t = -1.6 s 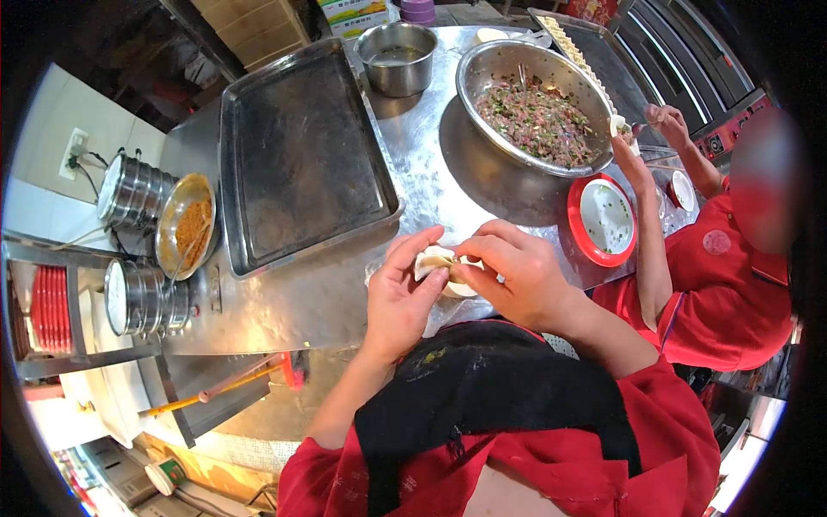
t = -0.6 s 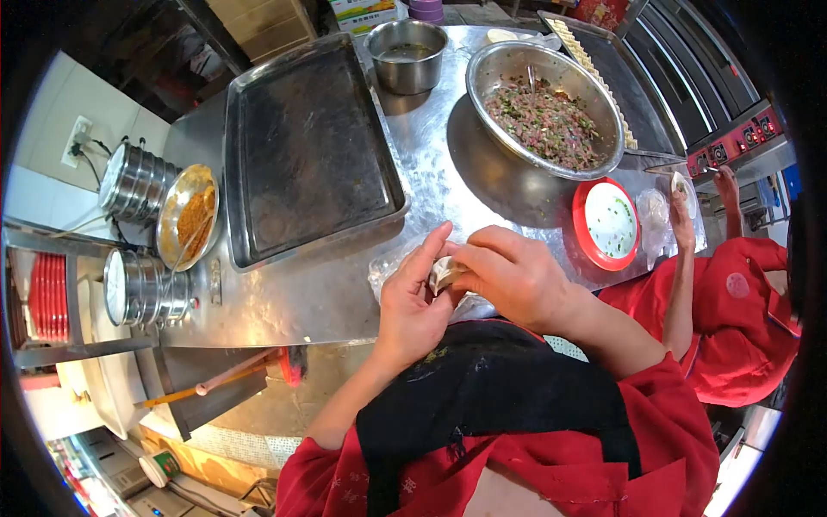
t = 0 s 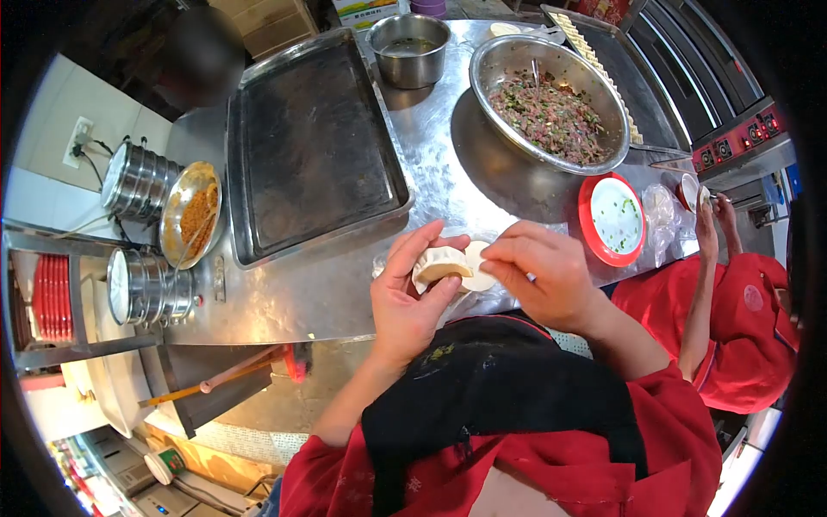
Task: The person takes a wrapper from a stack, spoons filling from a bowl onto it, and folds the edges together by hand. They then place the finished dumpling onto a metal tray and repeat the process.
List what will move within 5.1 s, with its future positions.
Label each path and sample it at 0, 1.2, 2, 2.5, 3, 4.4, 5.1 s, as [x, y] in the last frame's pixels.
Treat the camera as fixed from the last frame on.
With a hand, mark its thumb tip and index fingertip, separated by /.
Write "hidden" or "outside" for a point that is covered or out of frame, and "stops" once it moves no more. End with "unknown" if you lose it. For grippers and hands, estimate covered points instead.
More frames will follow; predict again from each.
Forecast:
white pleated dumpling: [439, 265] [384, 185] [389, 191] stops
round dumpling wrapper / dumpling: hidden [478, 262] [478, 262] [475, 261] [473, 261] [523, 218] [519, 203]
left hand: [459, 282]/[440, 222] [383, 181]/[376, 174] [380, 190]/[379, 179] [373, 197]/[366, 177] [422, 242]/[423, 229] [522, 212]/[518, 207] [507, 186]/[513, 189]
right hand: [490, 269]/[493, 256] [518, 271]/[524, 261] [502, 285]/[504, 278] [479, 289]/[486, 278] [481, 276]/[481, 274] [589, 157]/[590, 156] [589, 154]/[592, 153]

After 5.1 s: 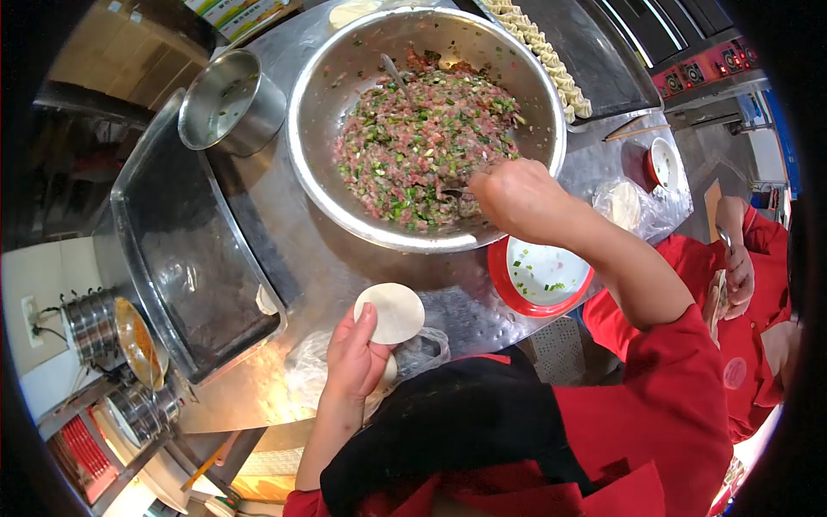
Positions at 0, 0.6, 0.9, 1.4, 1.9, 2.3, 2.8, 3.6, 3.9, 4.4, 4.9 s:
round dumpling wrapper / dumpling: [389, 313] [386, 312] [389, 293] [377, 318] [394, 343] [407, 339] [431, 339] [416, 342] [401, 372] [383, 381] [403, 390]
small metal spoon: [460, 191] [467, 193] [449, 250] [407, 361] [418, 382] [454, 362] [510, 338] [469, 379] [438, 380] [423, 375] [406, 385]
left hand: [364, 305]/[380, 291] [359, 305]/[379, 284] [348, 291]/[381, 265] [329, 319]/[373, 302] [350, 342]/[395, 329] [362, 336]/[408, 323] [396, 334]/[436, 324] [377, 340]/[416, 327] [368, 372]/[410, 354] [342, 381]/[377, 365] [338, 358]/[412, 367]
right hand: [490, 203]/[495, 199] [501, 184]/[503, 189] [498, 270]/[489, 256] [457, 387]/[441, 385] [466, 412]/[454, 406] [496, 387]/[484, 377] [540, 356]/[528, 347] [506, 400]/[503, 386] [479, 400]/[474, 386] [459, 395]/[455, 382] [447, 394]/[442, 383]

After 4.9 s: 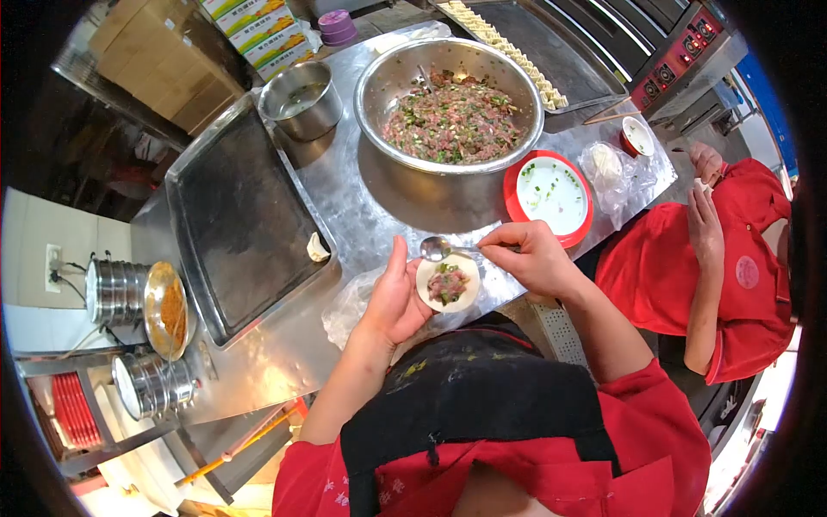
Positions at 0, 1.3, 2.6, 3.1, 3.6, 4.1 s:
round dumpling wrapper / dumpling: [447, 283] [389, 250] [395, 294] [402, 290] [402, 298] [399, 309]
left hand: [394, 237]/[455, 250] [344, 244]/[383, 221] [410, 310]/[403, 286] [420, 299]/[420, 282] [421, 303]/[421, 284] [422, 310]/[421, 295]
right hand: [488, 249]/[482, 247] [417, 287]/[420, 279] [425, 298]/[420, 287] [426, 295]/[426, 278] [427, 296]/[431, 281] [429, 304]/[428, 289]

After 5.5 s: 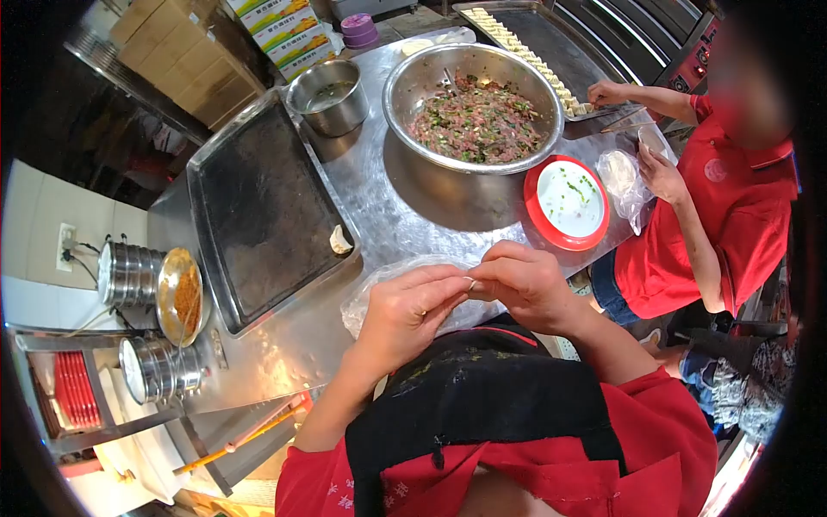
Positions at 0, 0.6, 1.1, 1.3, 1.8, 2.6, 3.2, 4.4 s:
round dumpling wrapper / dumpling: [448, 287] [455, 285] [456, 286] [447, 286] [435, 288] [392, 292] [338, 277] [332, 247]
left hand: [466, 297]/[466, 282] [460, 293]/[458, 280] [461, 291]/[463, 276] [453, 281]/[458, 265] [442, 288]/[454, 258] [409, 300]/[402, 265] [350, 276]/[343, 259] [330, 251]/[326, 236]
right hand: [477, 297]/[473, 277] [481, 292]/[482, 273] [477, 284]/[476, 272] [474, 285]/[475, 274] [465, 284]/[465, 275] [413, 300]/[416, 288] [397, 298]/[401, 282] [431, 313]/[434, 311]

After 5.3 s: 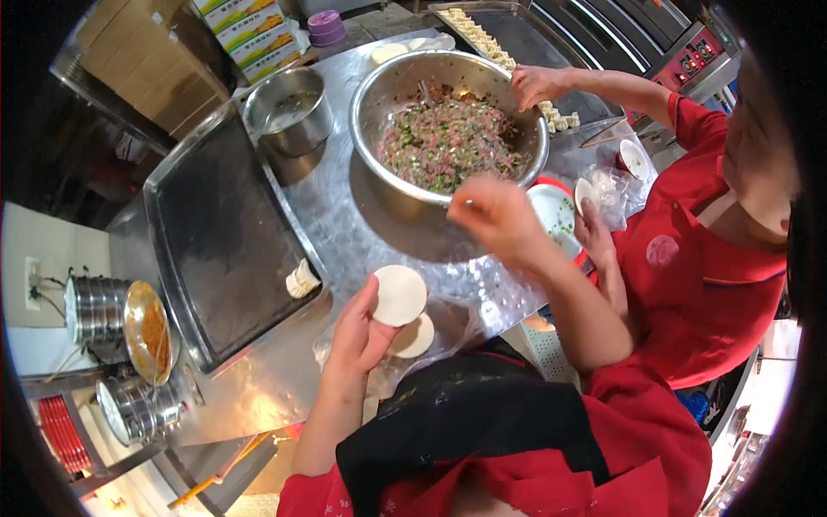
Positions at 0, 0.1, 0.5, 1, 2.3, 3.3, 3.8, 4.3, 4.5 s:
round dumpling wrapper / dumpling: [397, 295] [396, 292] [393, 277] [401, 263] [424, 242] [434, 279] [431, 283] [435, 275] [439, 272]
small metal spoon: hidden hidden [467, 161] [449, 174] [440, 244] [452, 295] [483, 296] [567, 251] [525, 257]
left hand: [366, 275]/[400, 272] [370, 274]/[398, 270] [372, 257]/[395, 255] [382, 242]/[403, 241] [387, 222]/[436, 218] [402, 270]/[439, 260] [403, 271]/[435, 262] [409, 263]/[437, 255] [412, 260]/[440, 251]
right hand: [457, 216]/[459, 209] [469, 162]/[474, 154] [485, 166]/[488, 168] [469, 187]/[469, 189] [480, 270]/[472, 259] [482, 329]/[479, 318] [516, 301]/[510, 299] [578, 266]/[577, 266] [554, 279]/[549, 270]

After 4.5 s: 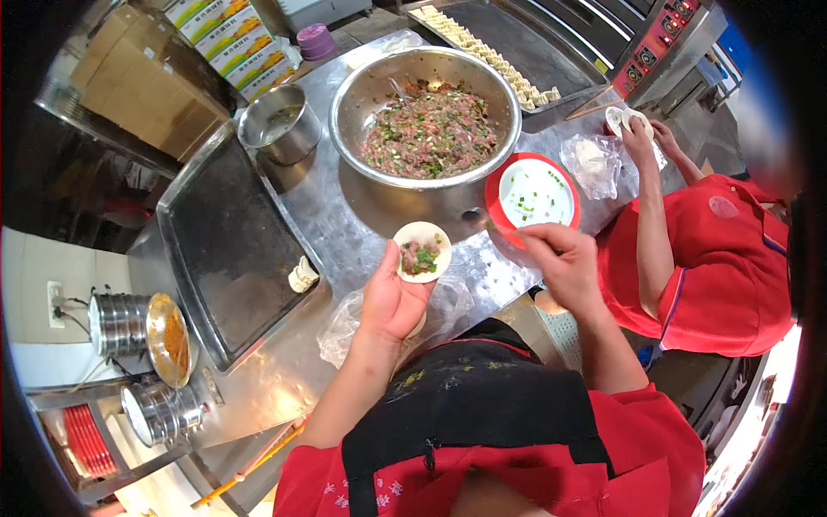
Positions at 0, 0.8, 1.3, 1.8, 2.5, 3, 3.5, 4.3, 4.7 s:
round dumpling wrapper / dumpling: [420, 252] [413, 281] [377, 255] [365, 260] [383, 320] [390, 318] [399, 316] [392, 320] [394, 322]
small metal spoon: [492, 225] [422, 239] [450, 170] hidden hidden hidden hidden hidden hidden
left hand: [388, 241]/[415, 231] [359, 251]/[419, 252] [334, 247]/[370, 232] [328, 257]/[364, 236] [381, 307]/[389, 290] [401, 332]/[398, 304] [415, 326]/[410, 305] [402, 320]/[400, 304] [413, 324]/[411, 306]
right hand: [526, 243]/[520, 235] [449, 236]/[445, 236] [453, 163]/[463, 162] [397, 292]/[389, 284] [401, 297]/[406, 293] [420, 322]/[428, 314] [421, 325]/[417, 308] [422, 316]/[426, 304] [420, 316]/[418, 301]

